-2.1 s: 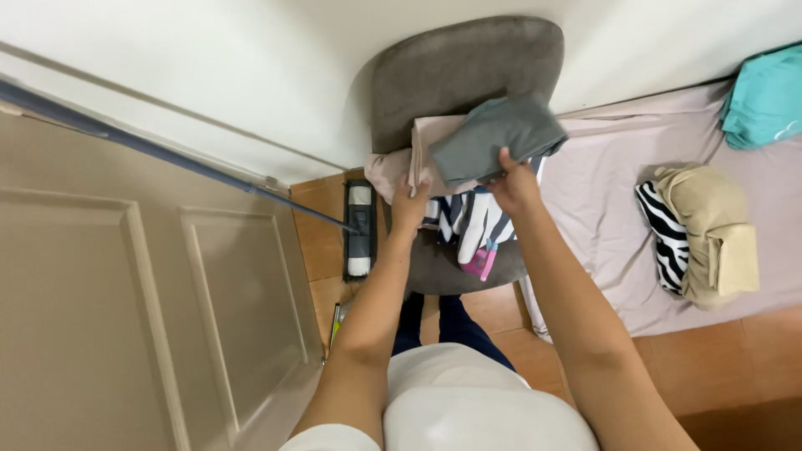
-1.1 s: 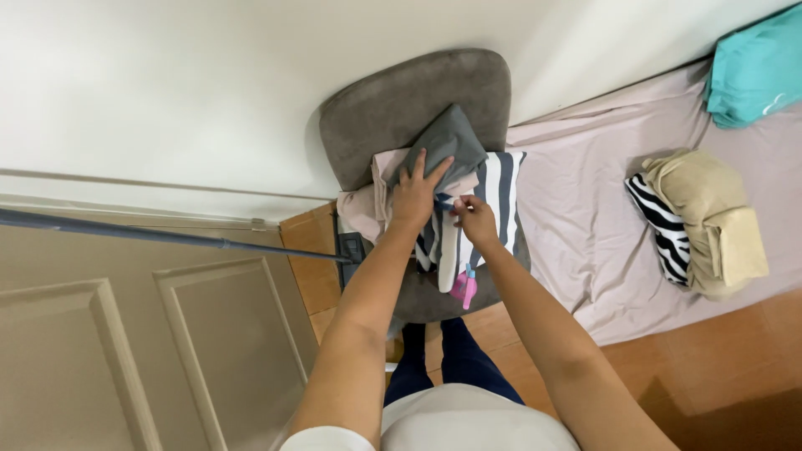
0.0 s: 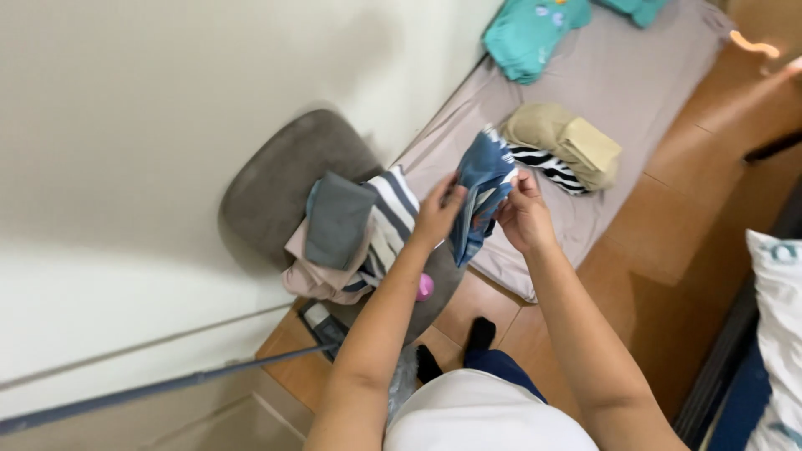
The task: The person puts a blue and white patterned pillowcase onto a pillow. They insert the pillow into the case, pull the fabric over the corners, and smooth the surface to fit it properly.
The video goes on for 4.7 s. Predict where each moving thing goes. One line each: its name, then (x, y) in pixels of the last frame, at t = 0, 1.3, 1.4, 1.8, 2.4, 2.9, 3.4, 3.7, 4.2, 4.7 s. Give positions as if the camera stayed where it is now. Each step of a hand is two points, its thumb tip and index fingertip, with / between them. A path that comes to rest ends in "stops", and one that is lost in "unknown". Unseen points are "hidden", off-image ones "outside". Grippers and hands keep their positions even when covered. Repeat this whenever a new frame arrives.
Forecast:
blue and white patterned pillowcase: (482, 190) outside outside outside outside outside outside outside outside outside
left hand: (461, 188)/(458, 174) (801, 202)/outside (800, 199)/outside outside outside outside outside outside outside outside
right hand: (510, 182)/(513, 177) outside outside outside outside outside outside outside outside outside

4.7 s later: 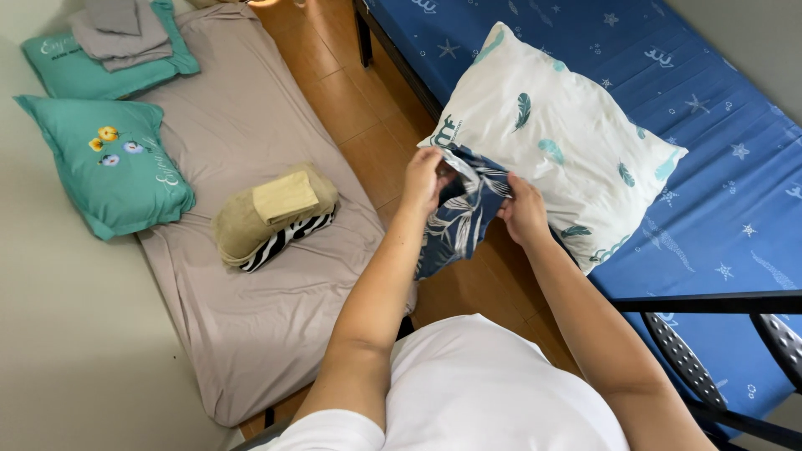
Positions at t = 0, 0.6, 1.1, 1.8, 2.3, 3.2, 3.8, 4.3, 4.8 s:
blue and white patterned pillowcase: (461, 210) (449, 198) (450, 242) (431, 188) (421, 196) (418, 35) outside (491, 1) (491, 15)
white pillow with teal feathers: (560, 144) (560, 144) (560, 144) (560, 144) (560, 144) (560, 144) (551, 159) (568, 123) (556, 137)
left hand: (442, 153)/(446, 153) (439, 142)/(450, 144) (430, 209)/(433, 201) (399, 167)/(410, 164) (406, 187)/(405, 184) (410, 12)/(415, 15) outside outside/(538, 3) (519, 36)/(510, 24)
right hand: (513, 176)/(501, 182) (454, 190)/(466, 159) (463, 192)/(449, 181) (459, 166)/(465, 149) (443, 150)/(439, 151) (467, 39)/(465, 33) (525, 66)/(539, 54) (540, 19)/(543, 8) (519, 53)/(519, 43)

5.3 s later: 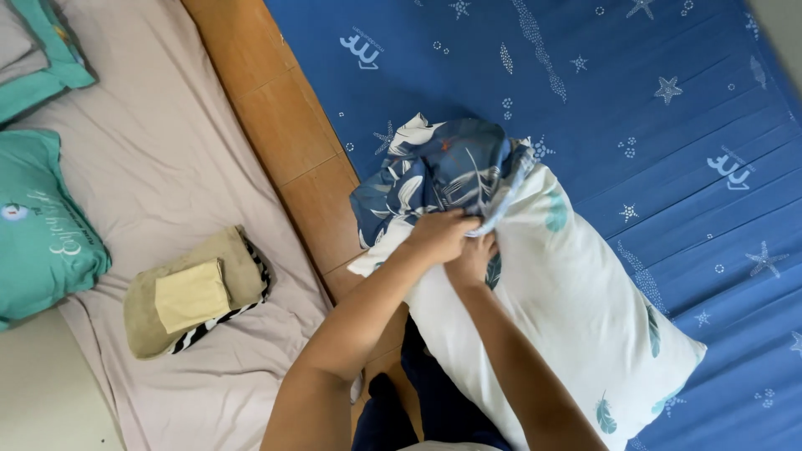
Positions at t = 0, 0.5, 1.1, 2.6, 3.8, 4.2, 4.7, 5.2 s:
blue and white patterned pillowcase: (441, 173) (442, 172) (438, 178) (413, 194) outside outside outside outside
white pillow with teal feathers: (545, 307) (550, 296) (552, 299) (532, 333) outside outside outside outside
left hand: (464, 236)/(478, 225) (413, 242)/(415, 235) (436, 245)/(431, 228) (423, 220)/(417, 205) outside outside outside outside
right hand: (446, 244)/(465, 222) (509, 197)/(520, 189) (460, 257)/(469, 235) (471, 248)/(483, 224) outside outside outside outside

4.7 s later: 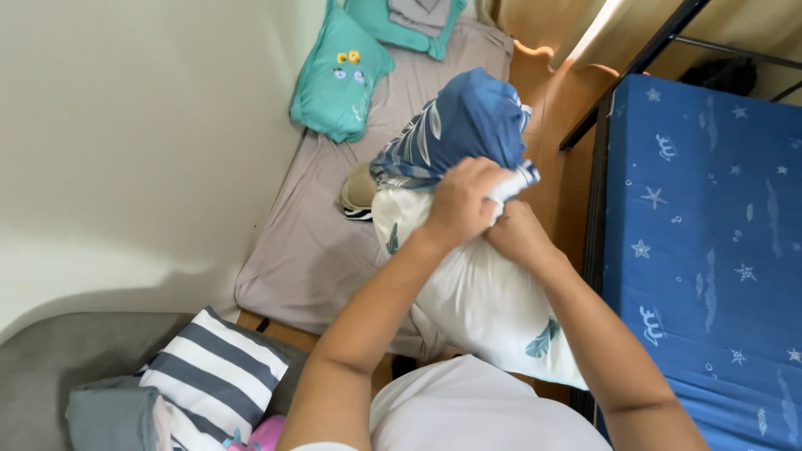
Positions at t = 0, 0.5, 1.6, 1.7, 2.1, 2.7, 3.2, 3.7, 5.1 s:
blue and white patterned pillowcase: (457, 132) (476, 115) (779, 199) (791, 202) outside (750, 230) (787, 211) (784, 225) outside
white pillow with teal feathers: (482, 282) (518, 244) outside outside outside (783, 339) (798, 318) outside outside
left hand: (484, 187)/(502, 163) (525, 181)/(533, 157) (783, 266)/outside (797, 261)/outside outside (786, 301)/(786, 306) (752, 236)/(753, 225) (762, 271)/(765, 260) (795, 230)/(793, 227)
right hand: (485, 219)/(484, 206) (521, 195)/(532, 168) outside outside outside (765, 276)/(778, 279) (797, 280)/outside (713, 276)/(728, 274) (726, 255)/(729, 248)

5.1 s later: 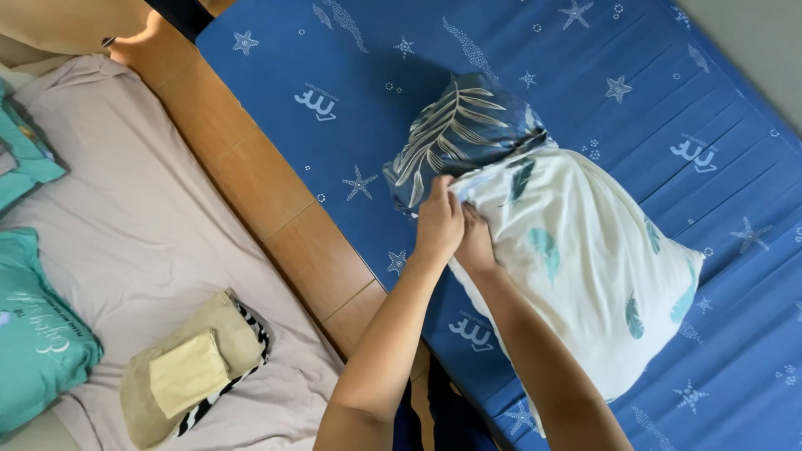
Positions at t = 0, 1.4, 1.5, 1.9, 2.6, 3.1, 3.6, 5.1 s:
blue and white patterned pillowcase: (464, 138) (470, 170) (469, 167) (468, 186) (407, 224) (407, 250) (396, 279) (370, 312)
white pillow with teal feathers: (570, 257) (578, 274) (576, 278) (584, 298) (574, 335) (542, 355) (546, 354) (505, 406)
left hand: (461, 190)/(458, 183) (430, 265)/(424, 252) (434, 263)/(429, 250) (431, 269)/(426, 255) (415, 271)/(400, 247) (431, 299)/(431, 288) (467, 349)/(441, 320) (407, 377)/(399, 353)
right hand: (453, 219)/(449, 207) (484, 296)/(454, 302) (458, 292)/(439, 298) (508, 289)/(506, 274) (513, 267)/(496, 259) (444, 303)/(448, 277) (460, 297)/(451, 286) (444, 334)/(455, 307)

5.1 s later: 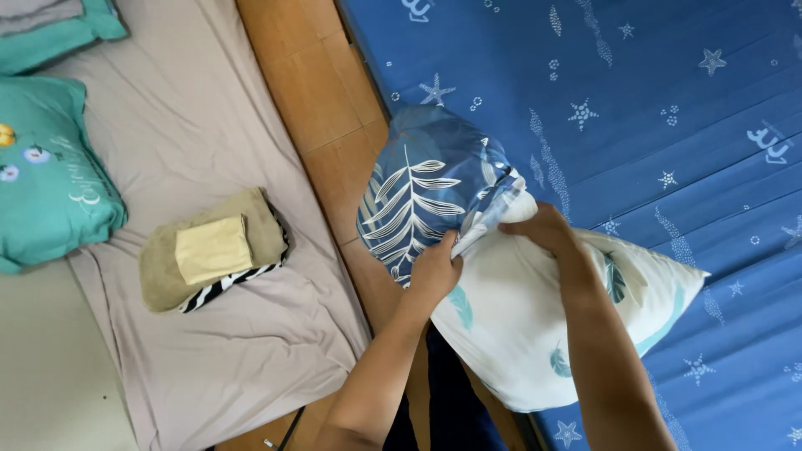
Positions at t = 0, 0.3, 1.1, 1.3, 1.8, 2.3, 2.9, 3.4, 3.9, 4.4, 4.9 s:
blue and white patterned pillowcase: (439, 190) (376, 224) (114, 388) (197, 377) (372, 317) (464, 183) (458, 149) (503, 156) (503, 125) (515, 123) (492, 122)
white pillow with teal feathers: (545, 301) (516, 338) outside outside outside (587, 333) (590, 284) (603, 277) (627, 265) (616, 246) (635, 251)
left hand: (459, 257)/(455, 236) (430, 270)/(414, 247) outside/(306, 419) outside/(329, 395) (485, 406)/(487, 382) (538, 250)/(535, 206) (525, 188)/(523, 178) (566, 239)/(577, 218) (535, 161)/(529, 145) (569, 172)/(558, 171) (550, 152)/(541, 139)
right hand: (500, 229)/(511, 214) (431, 279)/(447, 256) (325, 427)/(323, 420) (352, 440)/(371, 440) (495, 382)/(533, 372) (548, 254)/(577, 226) (501, 235)/(521, 206) (547, 233)/(562, 218) (530, 208)/(537, 175) (504, 178)/(510, 165) (565, 225)/(586, 189)

